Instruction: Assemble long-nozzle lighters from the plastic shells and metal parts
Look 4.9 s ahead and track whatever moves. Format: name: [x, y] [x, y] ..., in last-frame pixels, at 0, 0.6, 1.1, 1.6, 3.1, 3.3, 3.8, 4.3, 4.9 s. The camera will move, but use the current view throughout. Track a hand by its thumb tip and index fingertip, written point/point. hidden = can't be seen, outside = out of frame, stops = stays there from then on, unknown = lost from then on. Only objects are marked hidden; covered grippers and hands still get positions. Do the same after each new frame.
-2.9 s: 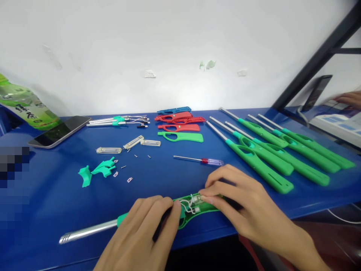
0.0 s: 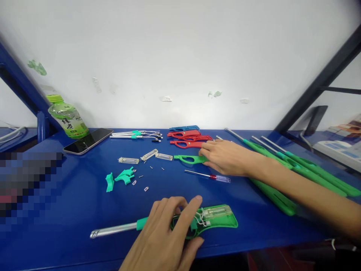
green long-nozzle lighter: [189, 221] [181, 223] [181, 223] [178, 225] [181, 228] [181, 228] [177, 227] [178, 228] [181, 227]
green plastic shell half: [196, 160] [202, 165] [201, 163] [214, 204] [214, 218] [213, 218] [202, 220] stops
left hand: [189, 231]/[198, 199] [166, 218]/[177, 214] [166, 221]/[176, 210] [174, 211]/[173, 196] [165, 224]/[175, 221] [165, 225]/[179, 213] [157, 234]/[165, 201] [178, 231]/[184, 208] [173, 232]/[182, 211]
right hand: [204, 162]/[204, 160] [210, 170]/[208, 164] [211, 170]/[210, 164] [227, 214]/[219, 197] [230, 229]/[218, 213] [227, 228]/[215, 213] [217, 231]/[206, 216] [213, 234]/[204, 220] [217, 231]/[205, 216]

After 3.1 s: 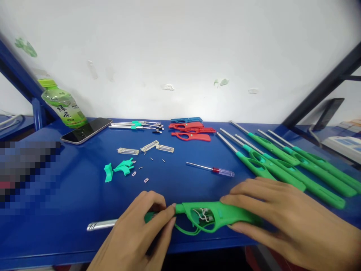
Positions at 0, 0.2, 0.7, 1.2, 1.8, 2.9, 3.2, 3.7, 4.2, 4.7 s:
green long-nozzle lighter: [182, 221] [181, 221] [177, 219] [179, 220] [182, 219] [183, 217] [182, 215] [182, 213] [182, 214] [181, 215]
green plastic shell half: [217, 212] [217, 213] [205, 215] [204, 216] [205, 215] [201, 213] [199, 209] [198, 208] [197, 210] [197, 211]
left hand: [165, 216]/[176, 213] [165, 217]/[179, 206] [157, 226]/[166, 193] [178, 223]/[185, 201] [173, 224]/[183, 203] [160, 224]/[176, 209] [158, 222]/[176, 209] [149, 225]/[175, 216] [161, 219]/[174, 212] [162, 220]/[173, 214]
right hand: [233, 224]/[220, 207] [230, 223]/[218, 207] [220, 226]/[208, 210] [215, 228]/[205, 213] [219, 226]/[206, 209] [203, 223]/[200, 215] [199, 220]/[195, 214] [199, 220]/[196, 216] [200, 221]/[194, 213] [201, 224]/[194, 213]

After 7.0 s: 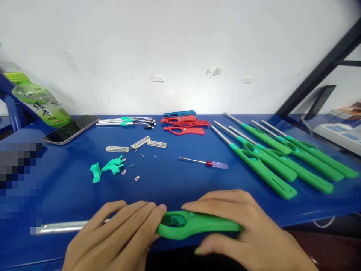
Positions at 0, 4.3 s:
green long-nozzle lighter: [169, 226] [168, 214]
green plastic shell half: [195, 222] [190, 209]
left hand: [139, 221]/[163, 213] [150, 235]/[167, 220]
right hand: [190, 255]/[183, 211] [202, 210]/[190, 194]

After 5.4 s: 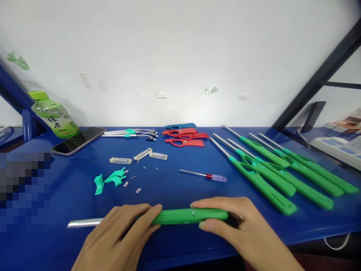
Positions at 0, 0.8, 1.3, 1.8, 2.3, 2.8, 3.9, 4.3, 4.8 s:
green long-nozzle lighter: [166, 218] [159, 214] [181, 213] [181, 213] [181, 213] [181, 213] [181, 213] [178, 212] [170, 212]
screwdriver with red and clear handle: [206, 176] [206, 176] [210, 177] [229, 179] [256, 176] [253, 178] [257, 184] [267, 184] [268, 182]
tiny metal screw: [156, 169] [156, 169] [156, 168] [172, 174] [200, 185] [198, 188] [197, 187] [206, 196] [209, 198]
right hand: [196, 224]/[192, 207] [207, 208]/[200, 208] [221, 181]/[212, 177] [241, 175]/[237, 171] [276, 169]/[287, 162] [272, 171]/[282, 166] [283, 183]/[298, 194] [283, 179]/[307, 180] [291, 174]/[311, 173]

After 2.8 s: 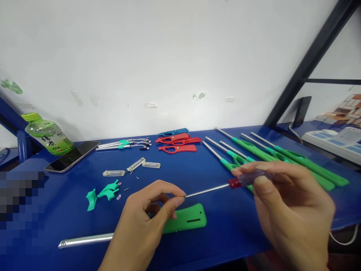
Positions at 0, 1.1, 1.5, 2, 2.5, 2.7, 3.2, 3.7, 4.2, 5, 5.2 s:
green long-nozzle lighter: [168, 224] [168, 224] [165, 223] [156, 224] [150, 223] [150, 220] [154, 221] [153, 219] [151, 222] [148, 222] [148, 222]
screwdriver with red and clear handle: [231, 184] [233, 190] [242, 189] [243, 187] [230, 192] [224, 196] [220, 193] [216, 191] [212, 190] [209, 192] [208, 195]
tiny metal screw: [185, 196] [183, 195] [194, 204] [196, 206] hidden hidden hidden hidden hidden hidden hidden
left hand: [183, 193]/[184, 202] [186, 187]/[185, 201] [188, 197]/[191, 213] [190, 198]/[189, 222] [194, 210]/[201, 218] [194, 211]/[202, 213] [194, 203]/[201, 207] [195, 204]/[201, 204] [190, 209]/[205, 202] [196, 205]/[204, 205] [195, 205]/[203, 208]
right hand: [249, 174]/[256, 170] [258, 186]/[270, 197] [258, 182]/[276, 182] [264, 177]/[279, 176] [235, 184]/[243, 171] [226, 192]/[229, 180] [217, 198]/[207, 192] [216, 193]/[205, 184] [216, 184]/[200, 174] [213, 188]/[194, 175] [211, 192]/[194, 177]

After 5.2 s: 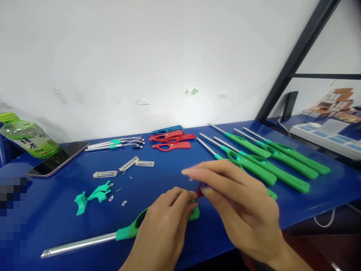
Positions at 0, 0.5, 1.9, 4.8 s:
green long-nozzle lighter: [141, 223] [142, 222] [142, 222] [228, 175]
left hand: [189, 202]/[198, 203] [191, 201]/[199, 202] [190, 202]/[198, 205] [263, 209]/[265, 208]

